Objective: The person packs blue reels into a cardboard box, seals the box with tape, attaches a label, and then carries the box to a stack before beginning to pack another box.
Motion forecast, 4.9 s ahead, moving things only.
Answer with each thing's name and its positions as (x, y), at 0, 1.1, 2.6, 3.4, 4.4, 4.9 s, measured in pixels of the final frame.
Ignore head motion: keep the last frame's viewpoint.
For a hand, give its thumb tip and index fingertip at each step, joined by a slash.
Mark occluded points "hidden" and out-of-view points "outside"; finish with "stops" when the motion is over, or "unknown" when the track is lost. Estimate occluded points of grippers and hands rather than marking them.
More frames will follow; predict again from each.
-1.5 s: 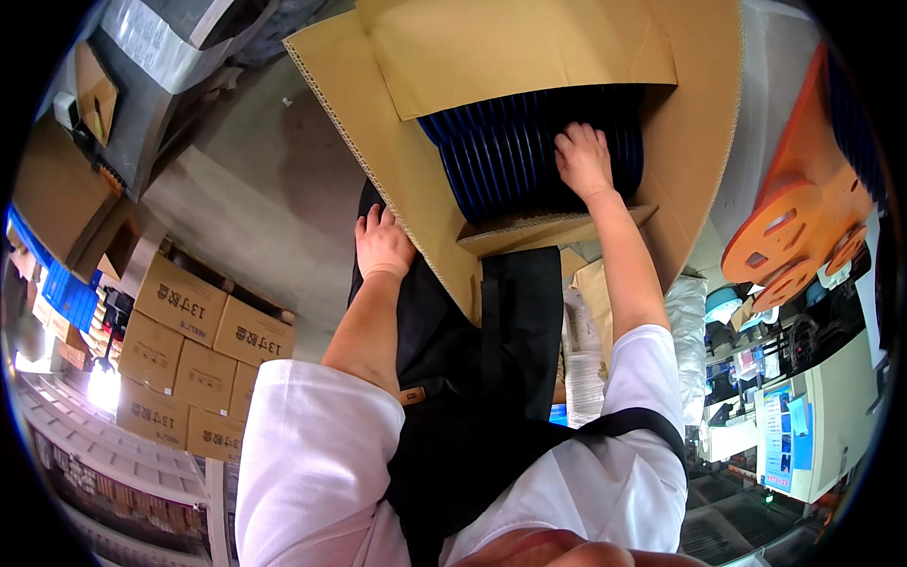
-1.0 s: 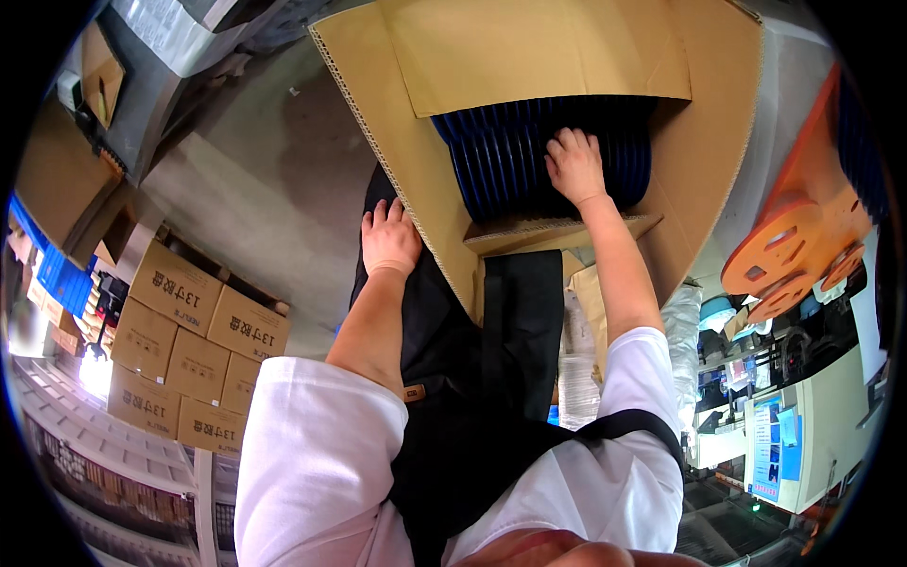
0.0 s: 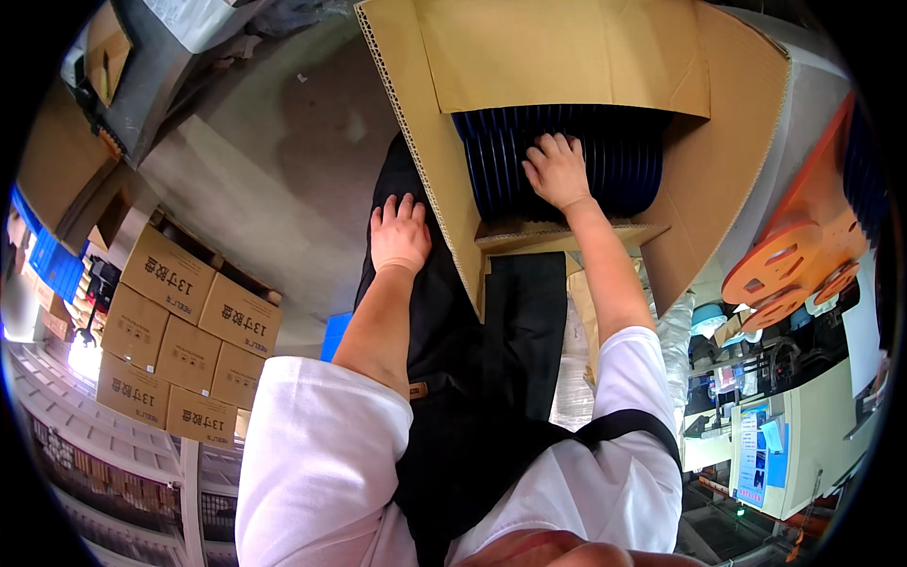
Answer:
cardboard box packed with blue reels: (564, 135) (564, 135) (561, 190) (576, 131) (564, 97) (565, 94)
left hand: (420, 222)/(418, 204) (423, 224)/(419, 206) (395, 120)/(398, 86) outside (581, 15)/outside outside
right hand: (535, 163)/(530, 155) (500, 172)/(495, 164) (541, 79)/(554, 31) (573, 194)/(608, 151) unknown

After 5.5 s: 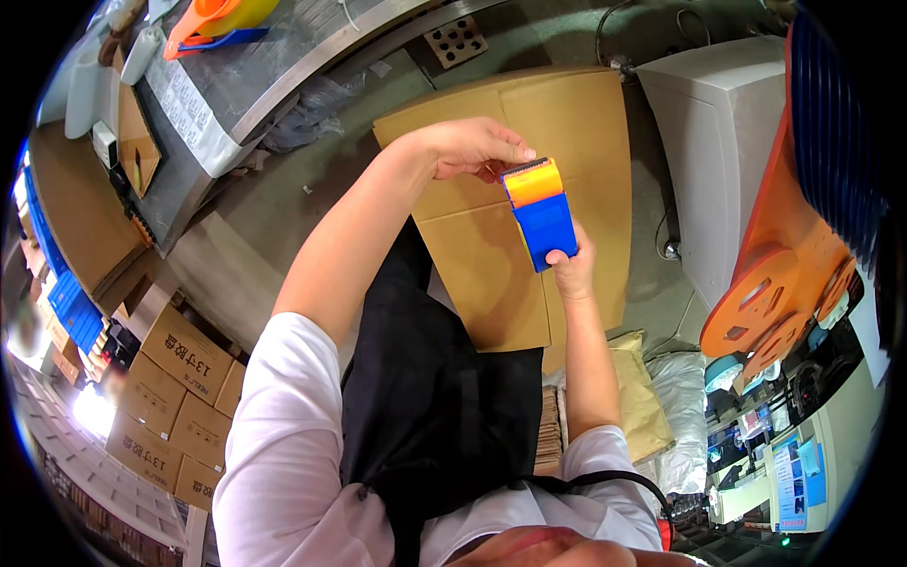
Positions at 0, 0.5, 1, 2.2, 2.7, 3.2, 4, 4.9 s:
blue and orange tape dispenser: (540, 214) (532, 221) (525, 223) (526, 215) (520, 283) (522, 304) (525, 284) (536, 227)
left hand: (532, 150)/(525, 165) (525, 174)/(517, 182) (509, 168)/(505, 167) (518, 160)/(515, 158) (480, 112)/(467, 133) (510, 235)/(500, 241) (517, 228)/(505, 228) (487, 14)/(478, 18)
right hand: (552, 257)/(548, 219) (542, 263)/(544, 223) (532, 277)/(539, 230) (527, 261)/(533, 225) (526, 310)/(537, 293) (528, 333)/(526, 304) (525, 324)/(529, 296) (547, 263)/(548, 242)

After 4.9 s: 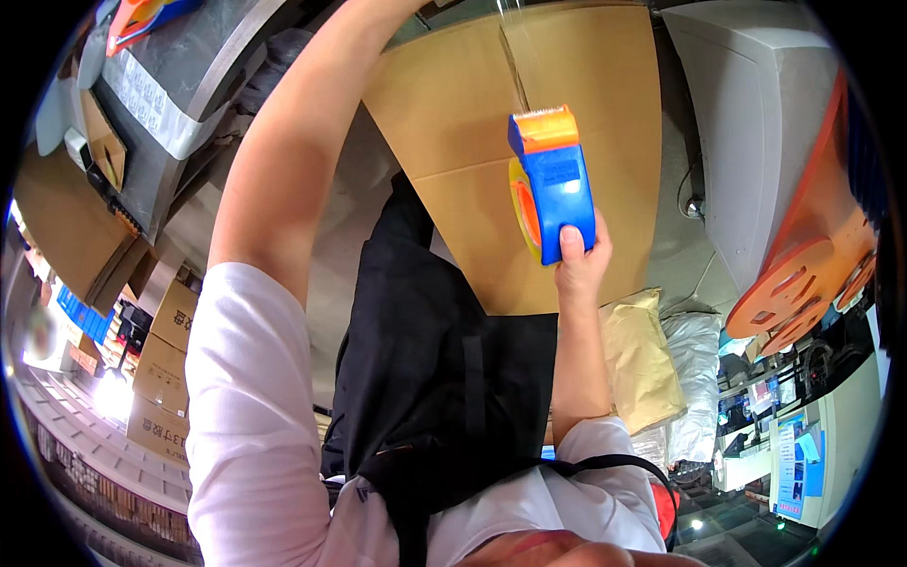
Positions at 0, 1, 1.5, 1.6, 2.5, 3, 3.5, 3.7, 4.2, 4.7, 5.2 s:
cardboard box packed with blue reels: (527, 153) (527, 153) (535, 144) (535, 136) (533, 170) (520, 180) (511, 179) (516, 179) (502, 168) (534, 182) (545, 162)
blue and orange tape dispenser: (551, 184) (536, 158) (533, 165) (538, 166) (573, 318) (559, 310) (561, 325) (562, 347) (546, 290) (544, 330) (525, 369)
left hand: outside outside (486, 22)/(479, 16) (485, 1)/outside (494, 14)/outside (555, 227)/(596, 210) (540, 237)/(575, 220) (537, 228)/(572, 213) (528, 280)/(537, 271) (527, 131)/(556, 92) (597, 64)/(583, 8)
right hand: (564, 228)/(565, 200) (537, 187)/(544, 192) (536, 204)/(545, 203) (543, 203)/(550, 201) (563, 345)/(575, 322) (549, 326)/(559, 313) (539, 342)/(554, 328) (546, 357)/(555, 347) (525, 267)/(530, 266) (545, 330)/(541, 325) (519, 390)/(531, 377)

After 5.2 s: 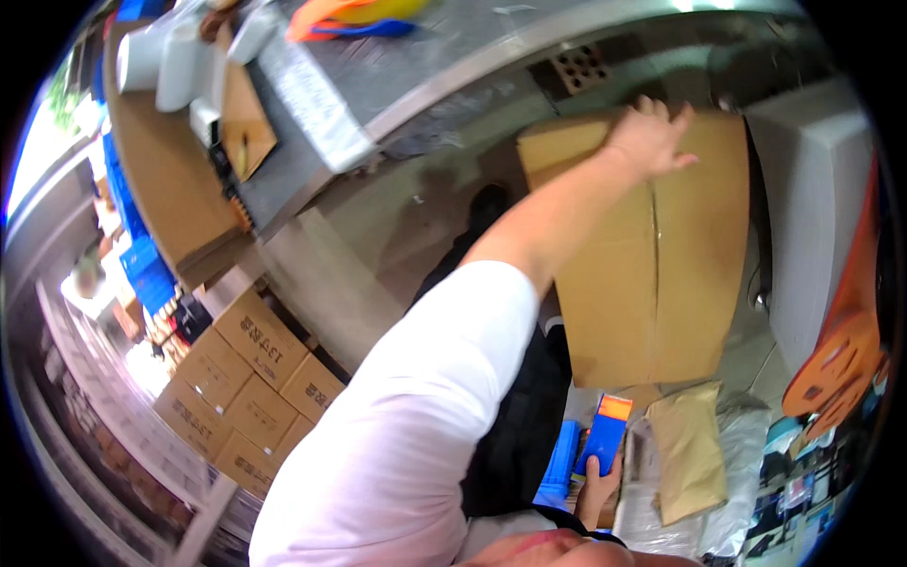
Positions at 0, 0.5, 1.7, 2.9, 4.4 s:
cardboard box packed with blue reels: (645, 248) (620, 229) stops
blue and orange tape dispenser: (604, 435) outside outside stops
small white label: hidden hidden (345, 97) (483, 139) (636, 355)
left hand: (690, 162)/(680, 109) (403, 248)/(396, 211) (377, 122)/(316, 69) (375, 149)/(339, 106) (609, 380)/(627, 354)
right hand: (592, 456)/(602, 447) outside (359, 101)/(335, 82) (484, 150)/(481, 124) (639, 367)/(638, 350)

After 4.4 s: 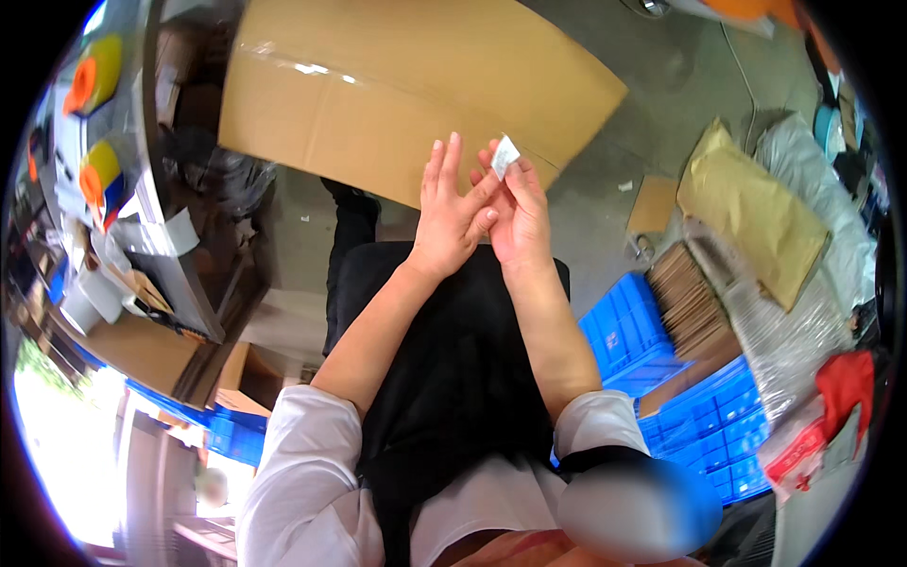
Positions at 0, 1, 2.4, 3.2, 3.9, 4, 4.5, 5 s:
cardboard box packed with blue reels: (411, 99) hidden (408, 102) (463, 148) (384, 281) (391, 281) (339, 386) (326, 434)
small white label: (505, 156) (475, 233) hidden hidden hidden hidden hidden hidden
right hand: (515, 164)/(508, 149) (475, 228)/(476, 224) (568, 142)/(583, 153) (640, 186)/(623, 176) (634, 83)/(598, 79) (581, 58)/(550, 55) (212, 404)/(211, 357) (228, 450)/(223, 427)

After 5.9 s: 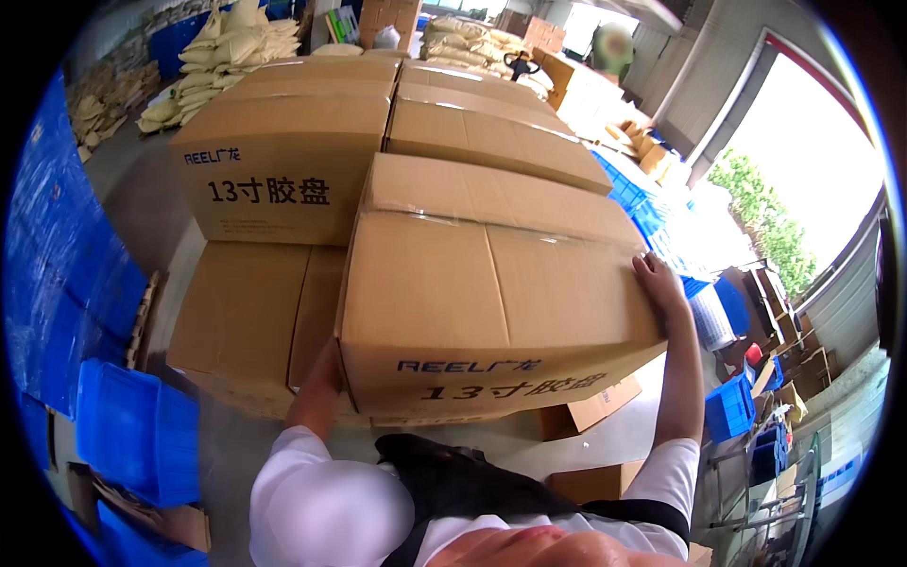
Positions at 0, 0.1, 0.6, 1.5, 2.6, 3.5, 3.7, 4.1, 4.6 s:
cardboard box packed with blue reels: (496, 291) (481, 274) (494, 293) (546, 313) (529, 313) (555, 308) stops
empty cardboard box: (595, 485) (595, 485) (595, 485) (595, 485) (595, 485) (617, 499) (633, 501) (603, 504) (544, 558)
left hand: (317, 325)/(323, 320) (300, 355)/(303, 345) (306, 392)/(305, 380) (314, 388)/(307, 367) (304, 389)/(285, 370) (439, 440)/(432, 427) (452, 465)/(447, 456) (469, 471)/(472, 464) (553, 494)/(546, 483)
right hand: (637, 263)/(650, 253) (630, 253)/(637, 240) (598, 386)/(593, 370) (569, 379)/(558, 364) (549, 380)/(548, 376) (541, 538)/(564, 534) (596, 545)/(624, 555) (572, 540)/(574, 543) outside

